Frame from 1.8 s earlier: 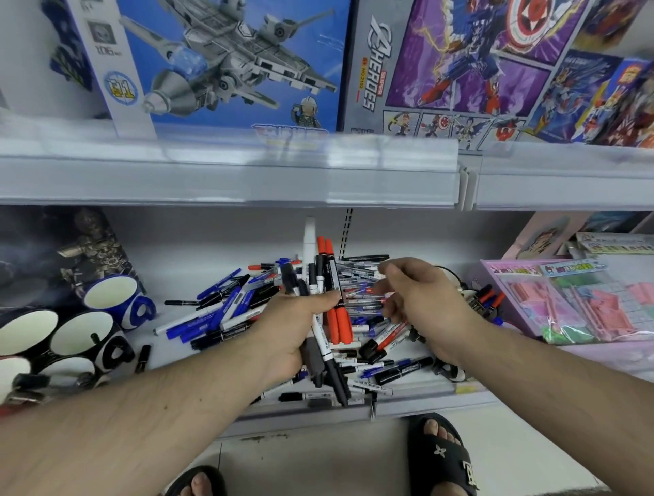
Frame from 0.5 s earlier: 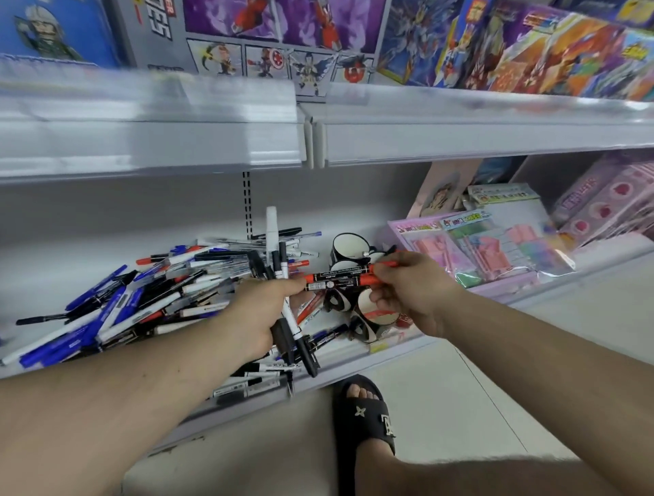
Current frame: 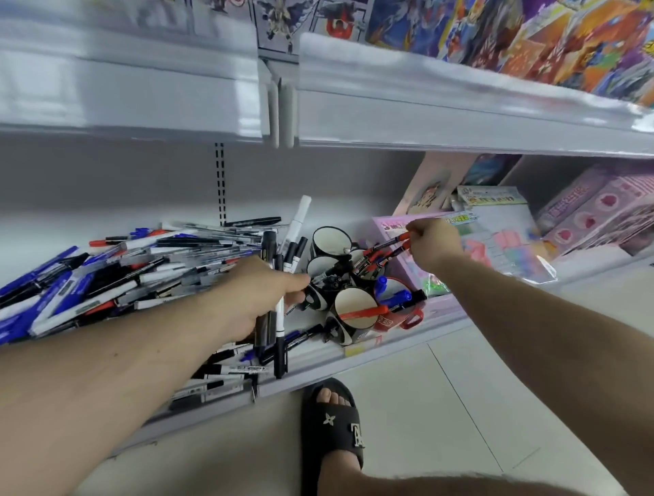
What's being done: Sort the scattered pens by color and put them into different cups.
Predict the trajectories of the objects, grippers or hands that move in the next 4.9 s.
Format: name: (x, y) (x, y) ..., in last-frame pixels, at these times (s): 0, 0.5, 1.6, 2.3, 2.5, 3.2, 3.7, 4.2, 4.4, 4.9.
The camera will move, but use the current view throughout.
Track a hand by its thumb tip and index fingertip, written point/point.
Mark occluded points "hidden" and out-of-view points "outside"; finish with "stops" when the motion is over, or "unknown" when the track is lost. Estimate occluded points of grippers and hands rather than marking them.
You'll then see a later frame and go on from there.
pair of red markers: (384, 252) (364, 262) hidden hidden hidden (373, 261) stops
all-white marker: (293, 231) (280, 229) (273, 247) (272, 273) (264, 276) (286, 272) (341, 233) hidden hidden hidden
pair of white markers with black caps: (280, 319) (267, 317) (205, 351) (190, 330) (201, 338) (236, 317) (242, 287) (221, 295) (238, 287) (213, 288)
thick silver marker with gray cap: (266, 291) (251, 297) (201, 315) (178, 306) (195, 317) (220, 296) (222, 268) (202, 278) (219, 272) (194, 265)
left hand: (309, 281)/(299, 281) (295, 277)/(292, 282) (260, 312)/(271, 314) (245, 281)/(238, 299) (257, 316)/(242, 304) (272, 271)/(278, 276) (265, 226)/(250, 256) (245, 238)/(226, 267) (257, 232)/(245, 257) (238, 226)/(225, 253)
right hand: (419, 230)/(407, 231) (372, 261)/(373, 261) (277, 229)/(271, 249) (296, 241)/(287, 199) (287, 252)/(280, 214) (299, 269)/(295, 277) (365, 217)/(360, 209) (358, 216)/(357, 210) (365, 223)/(364, 215) (329, 237)/(323, 234)

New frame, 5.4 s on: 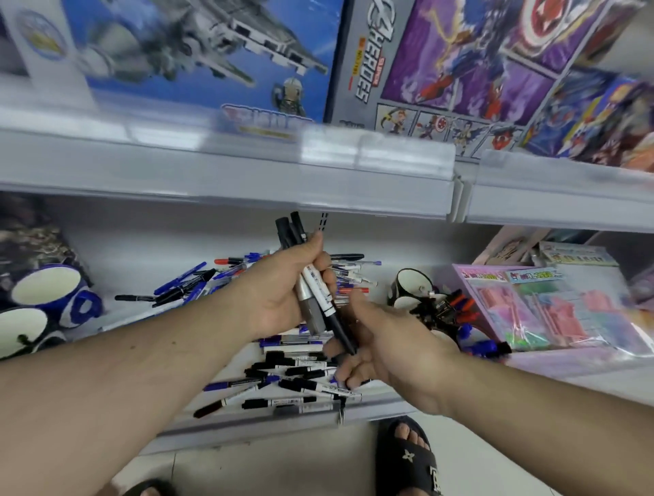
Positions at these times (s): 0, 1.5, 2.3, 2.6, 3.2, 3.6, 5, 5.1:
pair of white markers with black caps: (321, 294) (461, 299) (430, 295) hidden hidden hidden hidden hidden
white marker with black cap: (314, 278) (347, 299) (350, 309) (352, 290) (437, 281) (433, 298) hidden hidden
thick silver marker with gray cap: (300, 278) (334, 310) (330, 313) (335, 298) (331, 310) (344, 318) outside outside
left hand: (325, 233)/(321, 262) (371, 293)/(373, 295) (362, 301)/(376, 294) (361, 274)/(373, 262) (365, 281)/(357, 296) (357, 292)/(364, 293) outside outside
right hand: (344, 293)/(325, 325) (502, 285)/(487, 277) (420, 311)/(417, 312) (385, 285)/(376, 307) (459, 274)/(455, 264) (430, 313)/(412, 310) (82, 315)/(78, 313) (96, 323)/(84, 324)

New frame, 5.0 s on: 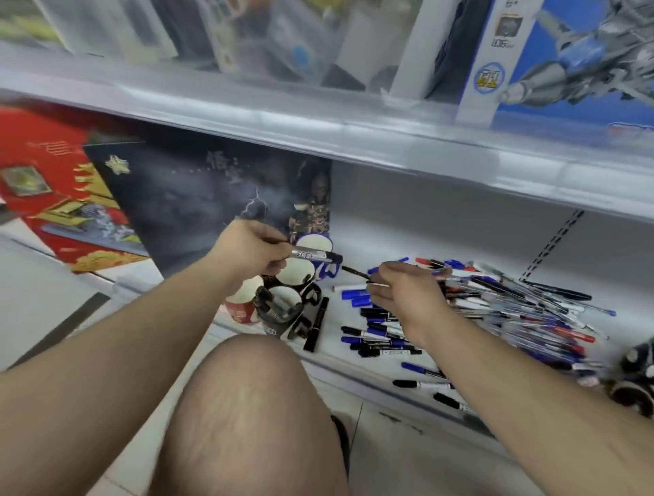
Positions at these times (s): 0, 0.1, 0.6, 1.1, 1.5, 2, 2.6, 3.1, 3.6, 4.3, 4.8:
thick silver marker with gray cap: (307, 254) (283, 266) (284, 303) (280, 302) (278, 302) stops
two white markers with black caps: hidden hidden hidden hidden hidden hidden hidden hidden (481, 375) (458, 329) (522, 328)
pair of blue markers: hidden hidden hidden hidden hidden hidden hidden hidden (386, 353) (396, 335) (396, 258)
black double-ended marker: hidden hidden hidden hidden hidden hidden hidden hidden hidden (406, 341) (435, 319)
left hand: (287, 250)/(286, 249) (269, 265)/(267, 260) (271, 289)/(280, 281) (274, 306)/(283, 272) (383, 293)/(402, 287) (427, 392)/(417, 334) (421, 388)/(419, 352) (407, 385)/(411, 348) (401, 357)/(409, 350) (417, 314)/(414, 315) (429, 279)/(429, 279)
right hand: (376, 272)/(372, 270) (379, 281)/(375, 279) (418, 310)/(415, 311) (425, 318)/(418, 323) (477, 317)/(472, 319) (514, 403)/(519, 404) (497, 421)/(494, 382) (494, 418)/(494, 382) (488, 374)/(497, 384) (466, 341)/(472, 355) (485, 330)/(461, 344)

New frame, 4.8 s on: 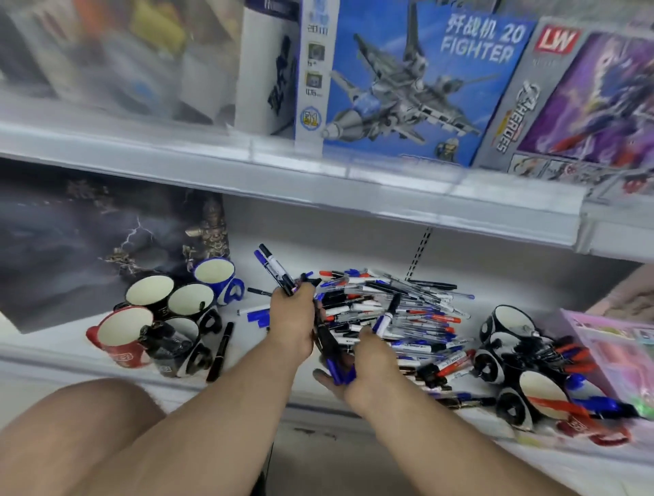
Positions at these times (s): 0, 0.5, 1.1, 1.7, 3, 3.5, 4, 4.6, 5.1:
two white markers with black caps: (385, 320) (414, 336) (384, 361) (425, 325) (439, 295) (435, 321) (446, 302) (415, 350) (443, 386)
pair of blue markers: (278, 274) (324, 291) (333, 305) (374, 299) (395, 350) (423, 299) (372, 286) (390, 309) (435, 332)
black double-ended marker: (317, 325) (349, 364) (333, 369) (359, 379) (356, 394) (393, 368) (386, 358) (385, 373) (404, 398)
blue double-ended marker: hidden hidden hidden (356, 328) hidden (399, 324) (370, 301) (381, 332) (416, 350)
left hand: (309, 290)/(308, 290) (366, 323)/(366, 316) (368, 317)/(368, 331) (400, 344)/(395, 336) (397, 377)/(411, 378) (432, 354)/(435, 329) (406, 296)/(403, 295) (429, 341)/(424, 329) (463, 377)/(462, 355)
right hand: (359, 327)/(342, 343) (374, 329)/(346, 332) (417, 353)/(408, 339) (455, 303)/(438, 289) (429, 316)/(422, 308) (434, 337)/(420, 331) (442, 301)/(414, 326) (404, 351)/(424, 385) (443, 324)/(440, 300)

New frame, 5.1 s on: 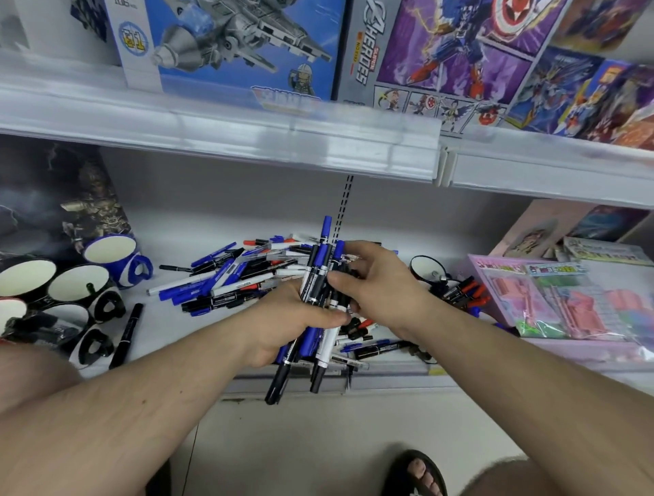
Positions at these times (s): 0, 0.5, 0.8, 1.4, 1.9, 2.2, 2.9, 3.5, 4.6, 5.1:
two white markers with black caps: (330, 332) (452, 273) (443, 283) (426, 288) hidden hidden hidden hidden hidden hidden
pair of blue markers: (322, 281) (339, 275) (327, 296) (325, 293) (330, 284) (341, 285) (357, 303) (412, 327) (399, 361) (377, 288)
black double-ended marker: (291, 350) (344, 323) (339, 336) (334, 330) (335, 327) (334, 339) (324, 373) (340, 343) (365, 353) (344, 324)
blue double-ended marker: (304, 302) (334, 289) (330, 295) (323, 305) (325, 299) (330, 306) (337, 321) (329, 307) (363, 304) (317, 291)
white marker with black cap: hidden hidden hidden hidden hidden hidden hidden (345, 289) (377, 288) (318, 276)
left hand: (346, 320)/(350, 301) (375, 282)/(364, 282) (356, 295)/(346, 299) (350, 295)/(341, 295) (356, 290)/(350, 287) (363, 303)/(361, 295) (385, 337)/(381, 330) (366, 292)/(374, 299) (398, 308)/(394, 311) (348, 273)/(346, 277)
right hand: (329, 272)/(329, 249) (476, 245)/(472, 239) (460, 261)/(457, 250) (429, 285)/(424, 283) (402, 273)/(406, 269) (358, 263)/(365, 275) (374, 260)/(374, 282) (397, 285)/(406, 311) (386, 268)/(374, 316) (411, 292)/(404, 293)

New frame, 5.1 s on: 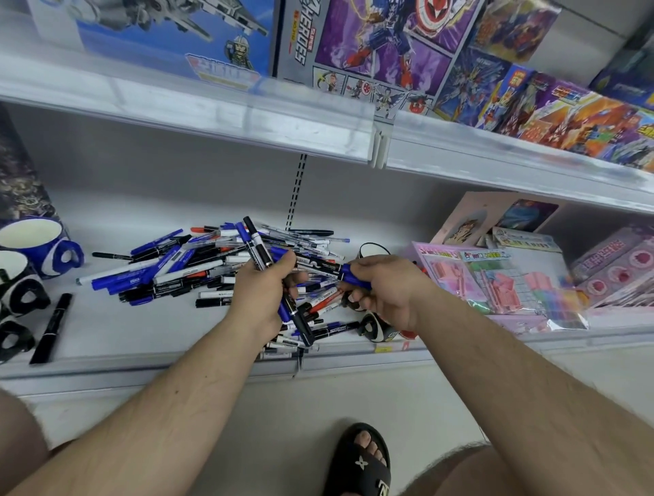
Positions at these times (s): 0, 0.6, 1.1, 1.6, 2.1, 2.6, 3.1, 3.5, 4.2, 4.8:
pair of blue markers: (322, 267) (434, 259) (409, 273) (403, 276) hidden hidden hidden hidden hidden hidden
black double-ended marker: (289, 302) (312, 315) (339, 291) (343, 292) (313, 318) (299, 281) (314, 269) (301, 286) (317, 287) (335, 294)
blue double-ended marker: (263, 271) (299, 283) (327, 262) (332, 265) (290, 285) (274, 295) (284, 299) (272, 282) (306, 294) (335, 302)
white marker with black cap: (264, 256) (299, 254) (322, 253) (327, 255) (282, 276) (280, 279) (292, 275) (274, 272) (264, 279) (282, 286)
left hand: (294, 253)/(292, 256) (326, 266)/(324, 277) (347, 244)/(345, 258) (346, 242)/(349, 263) (302, 255)/(310, 268) (295, 276)/(306, 271) (302, 274)/(323, 267) (281, 261)/(301, 282) (267, 236)/(288, 260) (312, 264)/(320, 273)
right hand: (353, 270)/(347, 271) (466, 256)/(455, 249) (430, 264)/(422, 264) (414, 269)/(410, 267) (325, 270)/(329, 287) (324, 317)/(311, 321) (333, 293)/(331, 311) (300, 316)/(313, 313) (332, 315)/(333, 325) (347, 309)/(353, 325)

